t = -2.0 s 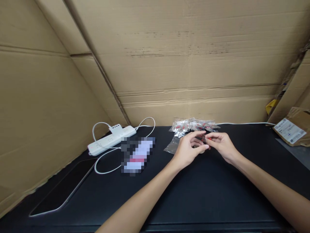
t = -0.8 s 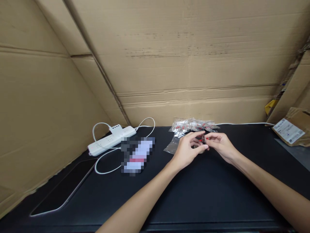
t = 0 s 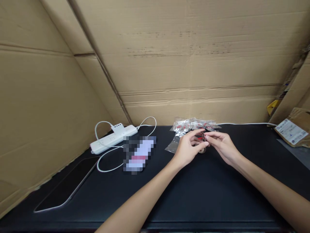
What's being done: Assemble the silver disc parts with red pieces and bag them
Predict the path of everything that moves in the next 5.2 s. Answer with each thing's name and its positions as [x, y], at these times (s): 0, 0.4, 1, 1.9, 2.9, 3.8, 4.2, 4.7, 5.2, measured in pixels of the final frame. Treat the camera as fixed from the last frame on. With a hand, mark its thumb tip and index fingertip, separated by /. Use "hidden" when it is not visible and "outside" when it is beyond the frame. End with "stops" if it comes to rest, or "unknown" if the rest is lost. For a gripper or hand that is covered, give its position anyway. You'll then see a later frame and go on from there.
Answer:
silver disc with red piece: [202, 150] [202, 150] [202, 150] [200, 147] [201, 140] [200, 141] [203, 139] [202, 141] [204, 137]
silver disc with red piece: [203, 137] [203, 137] [202, 137] [210, 131] [209, 133] [201, 138] [203, 138] [203, 141] [205, 136]
left hand: [209, 144]/[205, 130] [209, 144]/[205, 131] [208, 144]/[204, 130] [202, 145]/[198, 142] [203, 140]/[202, 140] [200, 138]/[203, 138] [203, 138]/[205, 138] [204, 139]/[206, 141] [202, 135]/[205, 135]
right hand: [206, 137]/[204, 134] [205, 138]/[205, 136] [204, 139]/[204, 137] [212, 133]/[214, 134] [211, 132]/[208, 129] [205, 144]/[197, 138] [202, 144]/[203, 129] [203, 146]/[201, 138] [204, 143]/[204, 132]

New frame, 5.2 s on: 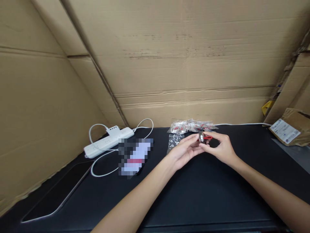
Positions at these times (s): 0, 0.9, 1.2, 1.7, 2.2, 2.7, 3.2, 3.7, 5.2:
silver disc with red piece: [201, 138] [202, 140] [203, 142] [201, 143] [201, 146] [201, 145] [204, 138] [204, 137] [200, 144]
silver disc with red piece: [202, 137] [203, 139] [203, 142] [202, 144] [201, 146] [202, 146] [204, 138] [204, 138] [200, 144]
small clear plastic bag: [174, 142] [174, 142] [174, 142] [174, 142] [174, 142] [174, 142] [169, 140] [184, 144] [193, 149]
left hand: [199, 136]/[203, 136] [203, 140]/[200, 138] [203, 140]/[202, 142] [203, 140]/[203, 146] [203, 141]/[204, 147] [204, 140]/[205, 146] [192, 130]/[189, 138] [189, 145]/[179, 140] [196, 155]/[194, 145]
right hand: [201, 144]/[201, 134] [204, 142]/[201, 138] [203, 145]/[200, 142] [201, 147]/[199, 146] [199, 149]/[202, 152] [199, 150]/[200, 148] [203, 142]/[201, 139] [202, 140]/[202, 140] [198, 147]/[198, 146]

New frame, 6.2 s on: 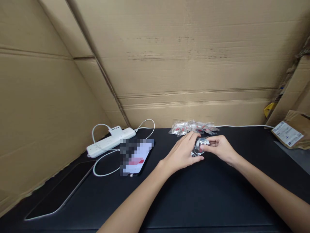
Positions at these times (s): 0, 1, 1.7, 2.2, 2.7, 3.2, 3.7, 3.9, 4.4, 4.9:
silver disc with red piece: [202, 145] [203, 145] [203, 146] [204, 150] [200, 147] [202, 147] [202, 149] [204, 149] [205, 150] [206, 154]
silver disc with red piece: [202, 146] [203, 145] [204, 147] [205, 151] [200, 148] [202, 148] [202, 150] [204, 149] [204, 150] [206, 155]
small clear plastic bag: [197, 150] [197, 158] [198, 155] [203, 156] [201, 147] [203, 146] [203, 147] [205, 148] [206, 150] [207, 154]
left hand: [204, 158]/[204, 139] [205, 150]/[200, 151] [205, 147]/[201, 150] [208, 148]/[207, 147] [201, 138]/[199, 139] [201, 140]/[201, 140] [199, 139]/[199, 137] [200, 138]/[200, 135] [200, 138]/[199, 136] [203, 146]/[203, 138]
right hand: [200, 147]/[199, 146] [202, 151]/[204, 151] [205, 141]/[206, 142] [203, 146]/[205, 145] [206, 138]/[208, 129] [206, 137]/[207, 138] [208, 136]/[206, 134] [210, 135]/[206, 133] [212, 137]/[208, 138] [208, 146]/[208, 138]

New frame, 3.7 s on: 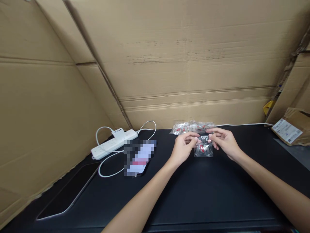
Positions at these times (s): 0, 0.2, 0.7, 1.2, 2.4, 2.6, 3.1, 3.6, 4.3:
silver disc with red piece: [203, 148] [206, 148] [207, 151] [209, 158] [209, 162] [209, 164] [208, 163] [207, 162] [207, 155]
silver disc with red piece: [203, 149] [205, 148] [205, 149] [207, 154] [207, 157] [207, 158] [206, 158] [205, 157] [206, 149]
small clear plastic bag: [204, 146] [206, 146] [210, 153] [211, 161] [210, 166] [212, 167] [210, 167] [210, 165] [210, 160]
left hand: [200, 138]/[200, 136] [201, 137]/[201, 134] [201, 137]/[200, 135] [204, 145]/[203, 137] [205, 150]/[202, 154] [205, 152]/[201, 155] [203, 151]/[201, 154] [204, 149]/[203, 151] [206, 144]/[204, 142]
right hand: [209, 135]/[207, 133] [210, 134]/[207, 132] [213, 136]/[209, 137] [209, 145]/[209, 137] [208, 149]/[208, 149] [208, 150]/[208, 150] [207, 150]/[206, 148] [207, 149]/[207, 149] [207, 152]/[206, 146]

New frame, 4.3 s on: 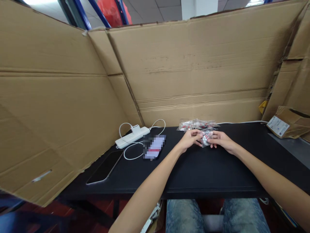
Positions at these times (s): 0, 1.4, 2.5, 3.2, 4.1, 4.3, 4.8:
silver disc with red piece: [206, 139] hidden [238, 129] stops
small clear plastic bag: [206, 138] [236, 128] [239, 128] stops
clear bag of silver and red parts: hidden [212, 126] hidden [197, 132] [200, 136] [200, 135] [198, 134]
left hand: [205, 135]/[205, 134] [204, 136]/[203, 137] [204, 136]/[203, 138] [195, 124]/[199, 129] [205, 138]/[203, 132] [203, 136]/[201, 133] [199, 132]/[198, 130]
right hand: [207, 141]/[207, 137] [239, 129]/[239, 128] unknown

